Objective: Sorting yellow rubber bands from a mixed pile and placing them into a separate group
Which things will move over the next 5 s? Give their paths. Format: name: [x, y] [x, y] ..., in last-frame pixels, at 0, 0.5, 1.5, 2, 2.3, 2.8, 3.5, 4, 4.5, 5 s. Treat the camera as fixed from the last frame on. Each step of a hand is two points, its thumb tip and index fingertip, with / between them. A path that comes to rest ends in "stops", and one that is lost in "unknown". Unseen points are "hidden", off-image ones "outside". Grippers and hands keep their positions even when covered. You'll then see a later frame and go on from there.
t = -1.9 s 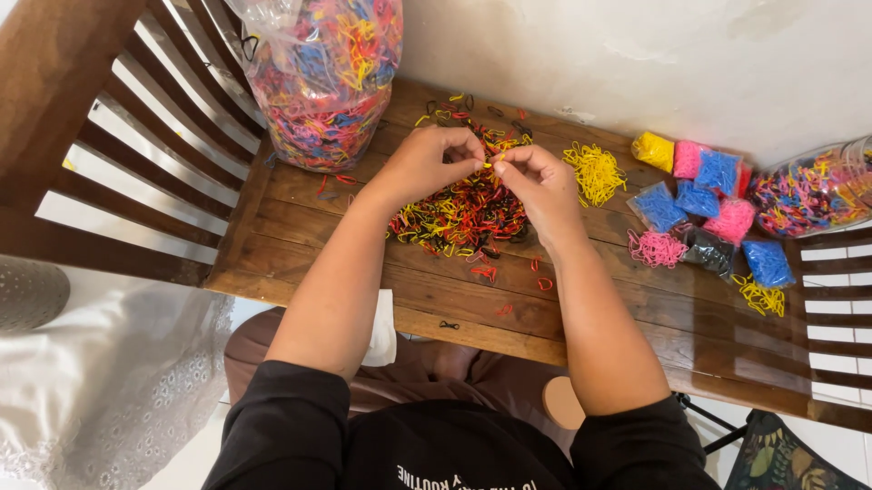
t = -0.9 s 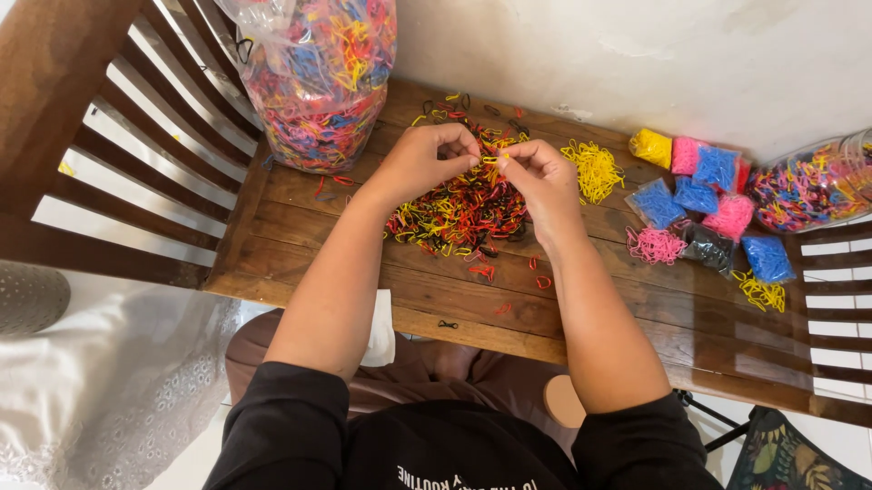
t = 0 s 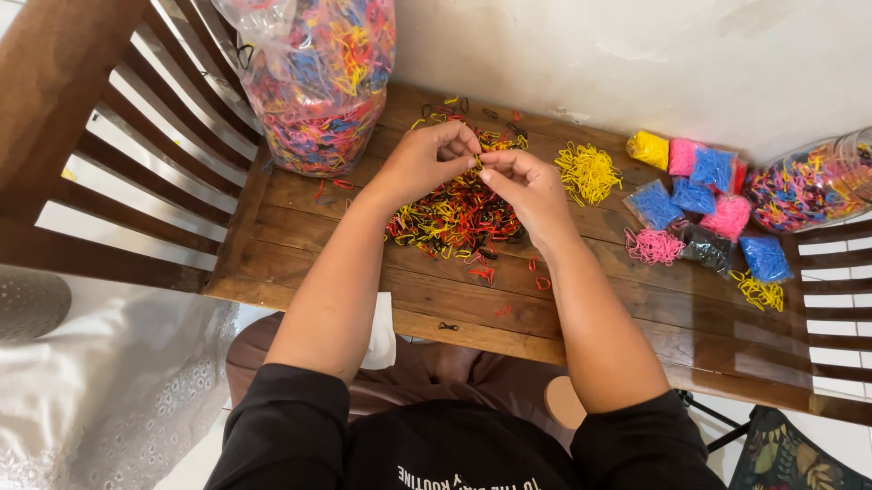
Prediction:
pile of mixed red, yellow and black rubber bands: [458, 207] [458, 207] [458, 207] [458, 207] [458, 207] [458, 207] [458, 207] [458, 207] [471, 192] [469, 179]
small bunch of yellow rubber bands: [477, 163] [482, 165] [488, 172] [487, 172] [491, 171] [607, 163] hidden hidden hidden hidden
left hand: [472, 166]/[477, 152] [469, 176]/[478, 155] [475, 178]/[480, 159] [481, 182]/[480, 173] [475, 170]/[475, 167] [461, 153]/[464, 148] [454, 142]/[458, 141] [456, 143]/[460, 139] [464, 192]/[480, 156] [479, 142]/[470, 114]
right hand: [479, 174]/[480, 157] [495, 165]/[491, 151] [496, 179]/[496, 173] [495, 180]/[491, 171] [501, 176]/[495, 170] [615, 166]/[612, 158] [501, 227]/[518, 185] [524, 170]/[517, 157] [492, 186]/[489, 160] [503, 175]/[492, 159]

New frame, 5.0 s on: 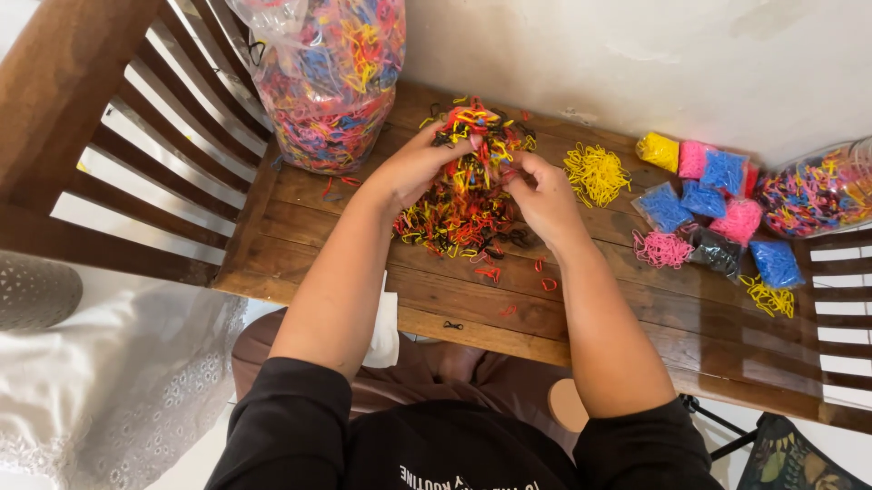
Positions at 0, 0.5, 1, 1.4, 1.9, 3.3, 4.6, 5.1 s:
pile of mixed red, yellow and black rubber bands: [474, 177] [467, 206] stops
left hand: [485, 140]/[476, 113] [470, 141]/[480, 131] [478, 165]/[482, 160] [493, 191]/[496, 176] [497, 198]/[498, 189] [489, 200]/[490, 179] [484, 177]/[487, 169] [485, 169]/[487, 162]
right hand: [508, 175]/[498, 158] [512, 174]/[505, 164] [504, 222]/[505, 212] [507, 197]/[507, 186] [506, 187]/[503, 181] [522, 189]/[521, 179] [505, 163]/[501, 156] [489, 185]/[490, 175]

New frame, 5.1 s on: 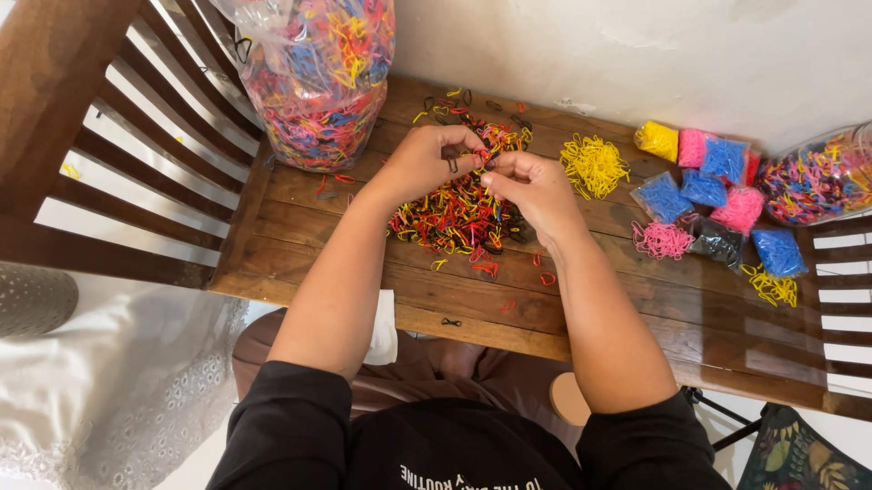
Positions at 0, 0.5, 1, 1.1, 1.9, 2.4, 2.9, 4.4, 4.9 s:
yellow rubber band: [482, 169] [489, 166] [497, 165] [499, 163] [581, 159] hidden hidden hidden hidden
small bunch of yellow rubber bands: hidden hidden hidden hidden hidden hidden [491, 178] [490, 162] [529, 152]
left hand: [481, 164]/[483, 157] [485, 170]/[485, 160] [469, 154]/[477, 139] [466, 149]/[480, 137] [452, 146]/[455, 135] [476, 162]/[479, 162] [478, 180]/[478, 176] [481, 169]/[483, 166] [472, 170]/[477, 167]
right hand: [485, 180]/[486, 170] [486, 178]/[487, 170] [494, 174]/[495, 167] [498, 173]/[498, 166] [581, 159]/[582, 155] [494, 209]/[498, 201] [504, 183]/[500, 176] [494, 168]/[495, 162] [535, 154]/[537, 147]

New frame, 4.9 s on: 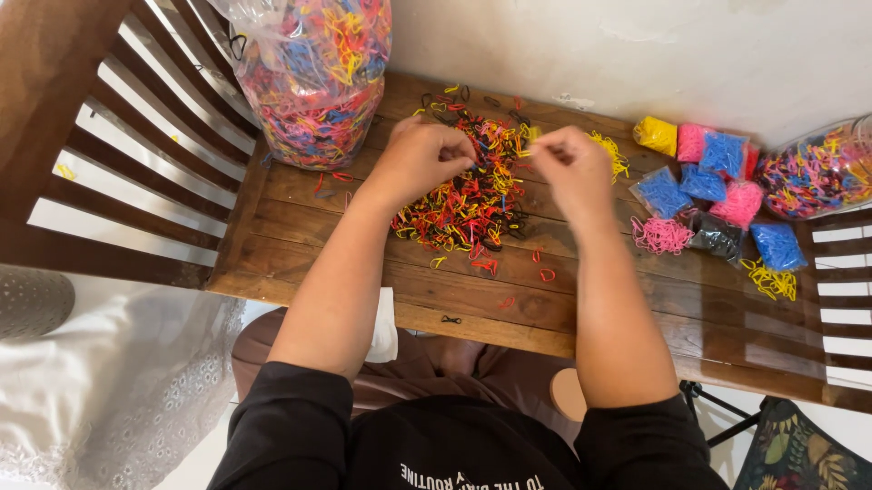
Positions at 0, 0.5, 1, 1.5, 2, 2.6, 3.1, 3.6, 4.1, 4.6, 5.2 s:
small bunch of yellow rubber bands: hidden hidden hidden [493, 173] [485, 160] [581, 146] hidden hidden hidden hidden hidden
left hand: [469, 166]/[474, 163] [461, 156]/[466, 150] [462, 157]/[467, 150] [487, 176]/[491, 164] [491, 183]/[490, 176] [456, 157]/[457, 152] [451, 140]/[454, 141] [450, 132]/[448, 137] [445, 132]/[450, 138] [458, 187]/[457, 182] [469, 171]/[472, 159]
right hand: [533, 149]/[535, 142] [507, 189]/[504, 176] [497, 184]/[499, 178] [495, 174]/[495, 168] [490, 164]/[489, 160] [579, 144]/[582, 142] [580, 152]/[582, 146] [431, 228]/[431, 183] [484, 174]/[478, 147] [480, 201]/[476, 192] [489, 176]/[488, 170]

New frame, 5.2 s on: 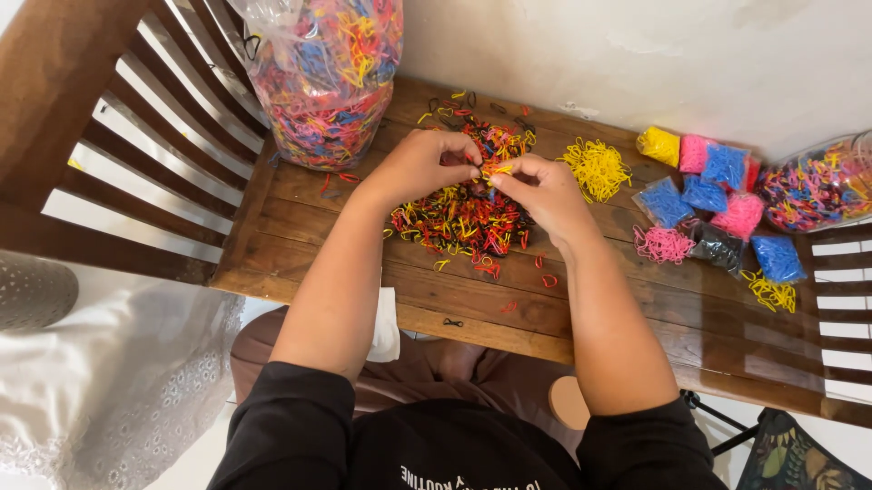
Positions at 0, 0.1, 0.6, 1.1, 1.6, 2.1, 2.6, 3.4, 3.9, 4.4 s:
small bunch of yellow rubber bands: [496, 170] [496, 171] [491, 166] [485, 167] [479, 168] [480, 166] [486, 168] [494, 163] [606, 166] hidden
left hand: [475, 177]/[478, 165] [475, 174]/[478, 162] [474, 171]/[477, 158] [477, 166]/[483, 159] [475, 163]/[479, 154] [479, 162]/[480, 150] [483, 161]/[484, 152] [483, 178]/[480, 173] [473, 175]/[475, 169] [480, 188]/[477, 182]
right hand: [494, 182]/[493, 176] [493, 182]/[493, 172] [501, 178]/[495, 156] [493, 173]/[489, 153] [488, 176]/[484, 163] [480, 179]/[481, 168] [489, 172]/[490, 165] [494, 169]/[496, 163] [605, 169]/[607, 160] [492, 185]/[490, 170]

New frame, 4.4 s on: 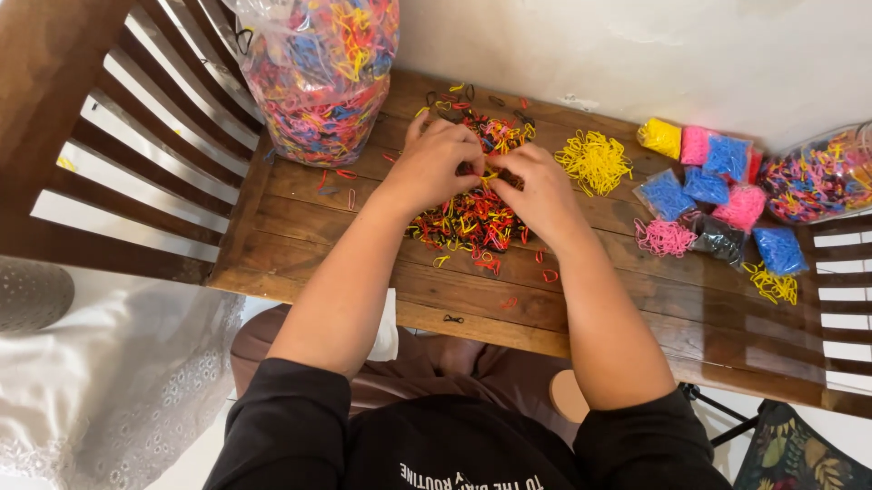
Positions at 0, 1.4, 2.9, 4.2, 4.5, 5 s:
yellow rubber band: hidden hidden [489, 161] [570, 157] hidden hidden
left hand: [479, 183]/[476, 176] [482, 176]/[483, 170] [476, 167]/[476, 161] [484, 203]/[493, 162] [462, 149]/[476, 125] [458, 127]/[475, 117]
right hand: [491, 180]/[489, 164] [523, 161]/[506, 153] [503, 162]/[503, 156] [552, 149]/[556, 139] [520, 163]/[519, 156] [522, 168]/[518, 164]

